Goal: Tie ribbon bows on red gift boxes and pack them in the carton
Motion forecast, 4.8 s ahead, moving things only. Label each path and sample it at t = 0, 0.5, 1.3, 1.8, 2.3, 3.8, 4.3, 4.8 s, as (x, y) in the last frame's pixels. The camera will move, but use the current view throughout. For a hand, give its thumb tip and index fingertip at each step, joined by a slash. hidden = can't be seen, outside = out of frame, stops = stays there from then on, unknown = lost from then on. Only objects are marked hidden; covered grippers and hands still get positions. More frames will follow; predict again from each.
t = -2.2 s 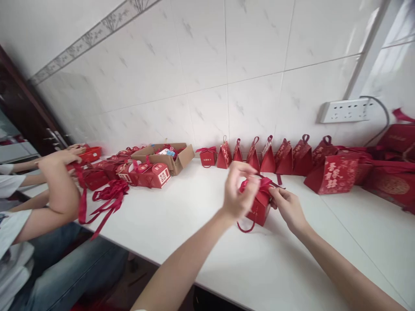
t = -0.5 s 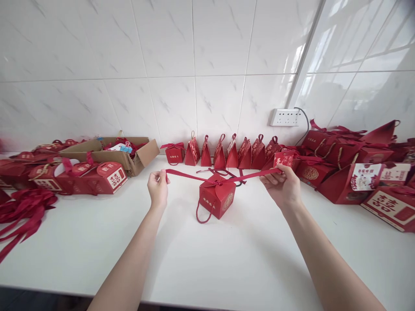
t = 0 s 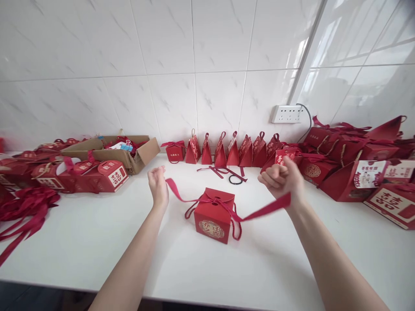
red gift box with cord handles: (215, 216) (212, 219) (220, 224) (217, 220) (217, 220) (211, 218) (211, 218) (208, 214)
red satin ribbon: (216, 202) (234, 222) (228, 226) (227, 221) (227, 207) (215, 180) (210, 181) (203, 150)
left hand: (163, 168)/(163, 171) (212, 201)/(209, 197) (215, 212)/(211, 209) (212, 198)/(211, 201) (211, 201)/(212, 202) (190, 176)/(188, 171) (201, 162)/(201, 150) (201, 148)/(202, 142)
right hand: (278, 159)/(277, 182) (222, 201)/(214, 204) (218, 207)/(221, 214) (221, 202)/(219, 203) (228, 199)/(229, 201) (238, 187)/(238, 188) (212, 182)/(208, 183) (213, 147)/(211, 154)

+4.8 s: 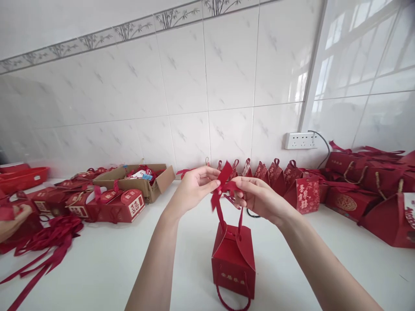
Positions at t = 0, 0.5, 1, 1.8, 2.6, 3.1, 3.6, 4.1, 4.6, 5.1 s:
red gift box with cord handles: (233, 259) (233, 261) (233, 252) (240, 276) (240, 276) (240, 276) (240, 276) (240, 276) (240, 276) (239, 284)
red satin ribbon: (224, 185) (211, 177) (236, 171) (245, 180) (231, 190) (232, 192) (236, 192) (237, 192) (231, 207) (237, 249)
left hand: (222, 183)/(222, 177) (211, 162)/(209, 166) (239, 170)/(235, 180) (251, 189)/(253, 201) (228, 167)/(233, 175) (231, 170)/(236, 179) (238, 176)/(239, 191) (236, 174)/(238, 182) (208, 189)/(214, 198) (181, 243)/(182, 247)
right hand: (234, 183)/(232, 189) (257, 170)/(253, 163) (253, 172)/(252, 181) (241, 189)/(252, 186) (246, 203)/(239, 210) (234, 204)/(242, 191) (242, 200)/(251, 205) (240, 197)/(254, 203) (254, 195)/(261, 203) (317, 252)/(333, 254)

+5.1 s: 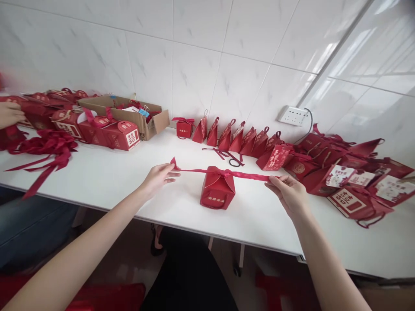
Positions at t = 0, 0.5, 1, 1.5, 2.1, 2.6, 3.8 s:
red gift box with cord handles: (217, 189) (219, 189) (219, 189) (219, 187) (221, 186) (221, 189) (216, 198)
red satin ribbon: (220, 173) (222, 176) (220, 176) (219, 178) (222, 179) (222, 179) (217, 188)
left hand: (179, 165)/(178, 170) (195, 166)/(194, 166) (205, 173)/(193, 180) (196, 177)/(185, 183) (208, 178)/(204, 185) (209, 173)/(198, 178) (203, 184)/(196, 193)
right hand: (270, 177)/(277, 182) (251, 175)/(245, 179) (236, 179)/(239, 187) (243, 181)/(245, 189) (237, 174)/(235, 188) (236, 182)/(238, 190) (232, 190)/(236, 204)

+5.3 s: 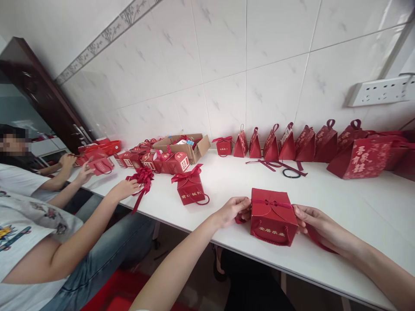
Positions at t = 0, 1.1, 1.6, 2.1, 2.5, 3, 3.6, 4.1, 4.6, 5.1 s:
red gift box with cord handles: (273, 217) (279, 222) (278, 223) (279, 222) (279, 221) (280, 224) stops
red satin ribbon: (272, 204) (268, 200) (270, 198) (274, 196) (272, 196) (274, 197) (276, 200) (277, 203) stops
left hand: (252, 199)/(246, 209) (261, 201)/(250, 209) (266, 190)/(260, 197) (274, 185)/(273, 192) (274, 185)/(270, 188) (275, 202)/(275, 207) (275, 200)/(270, 211) (272, 200)/(271, 213) (274, 203)/(277, 213) (275, 205)/(277, 217)
right hand: (291, 206)/(303, 225) (276, 198)/(269, 196) (274, 197)/(265, 192) (277, 200)/(271, 203) (275, 199)/(271, 202) (280, 200)/(276, 204) (281, 201)/(274, 205) (289, 209)/(284, 209) (280, 206)/(280, 209) (286, 204)/(285, 211)

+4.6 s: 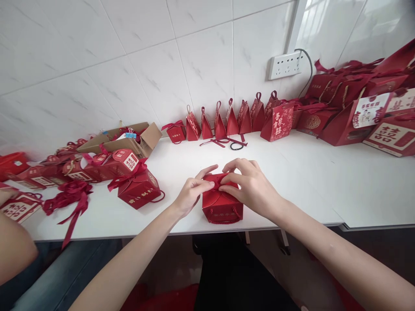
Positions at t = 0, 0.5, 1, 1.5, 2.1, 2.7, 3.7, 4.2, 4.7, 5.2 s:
red gift box with cord handles: (222, 200) (222, 201) (218, 198) (204, 184) (207, 189) (206, 192) (210, 184) (210, 182) stops
red satin ribbon: (217, 182) (218, 184) (219, 184) (208, 181) (206, 184) (205, 179) (208, 173) (207, 174) (210, 179) (212, 177)
red gift box with tied bow: (138, 187) (138, 187) (138, 187) (138, 187) (135, 176) (187, 159) stops
left hand: (216, 182)/(219, 191) (217, 183)/(221, 194) (217, 187)/(220, 197) (205, 186)/(212, 191) (204, 187)/(207, 195) (199, 183)/(206, 192) (204, 173)/(208, 186) (200, 174)/(206, 185) (201, 186)/(203, 192) (200, 184)/(198, 192)
right hand: (221, 183)/(222, 186) (224, 180)/(226, 187) (230, 187)/(223, 191) unknown

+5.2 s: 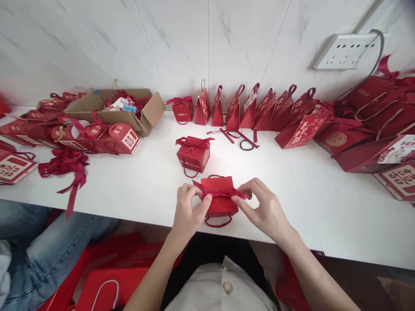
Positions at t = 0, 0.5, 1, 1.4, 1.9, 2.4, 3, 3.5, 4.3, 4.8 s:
red gift box with cord handles: (219, 196) (217, 198) (218, 197) (216, 197) (216, 194) (216, 194) (218, 194) (219, 194) (218, 185) (227, 185)
red satin ribbon: (220, 192) (219, 195) (218, 196) (217, 195) (217, 192) (218, 193) (220, 192) (220, 193) (221, 186) (227, 183)
left hand: (207, 194)/(203, 201) (205, 194)/(202, 205) (205, 195)/(203, 205) (205, 195)/(203, 206) (206, 194)/(201, 207) (207, 193)/(201, 207) (205, 191)/(199, 205) (204, 193)/(201, 204) (211, 187)/(213, 165) (221, 169)/(223, 156)
right hand: (237, 193)/(238, 195) (238, 202)/(229, 208) (231, 200)/(237, 208) (224, 198)/(237, 209) (228, 193)/(235, 205) (226, 195)/(232, 203) (231, 189)/(235, 200) (234, 193)/(240, 203) (239, 251)/(248, 258) (239, 184)/(239, 173)

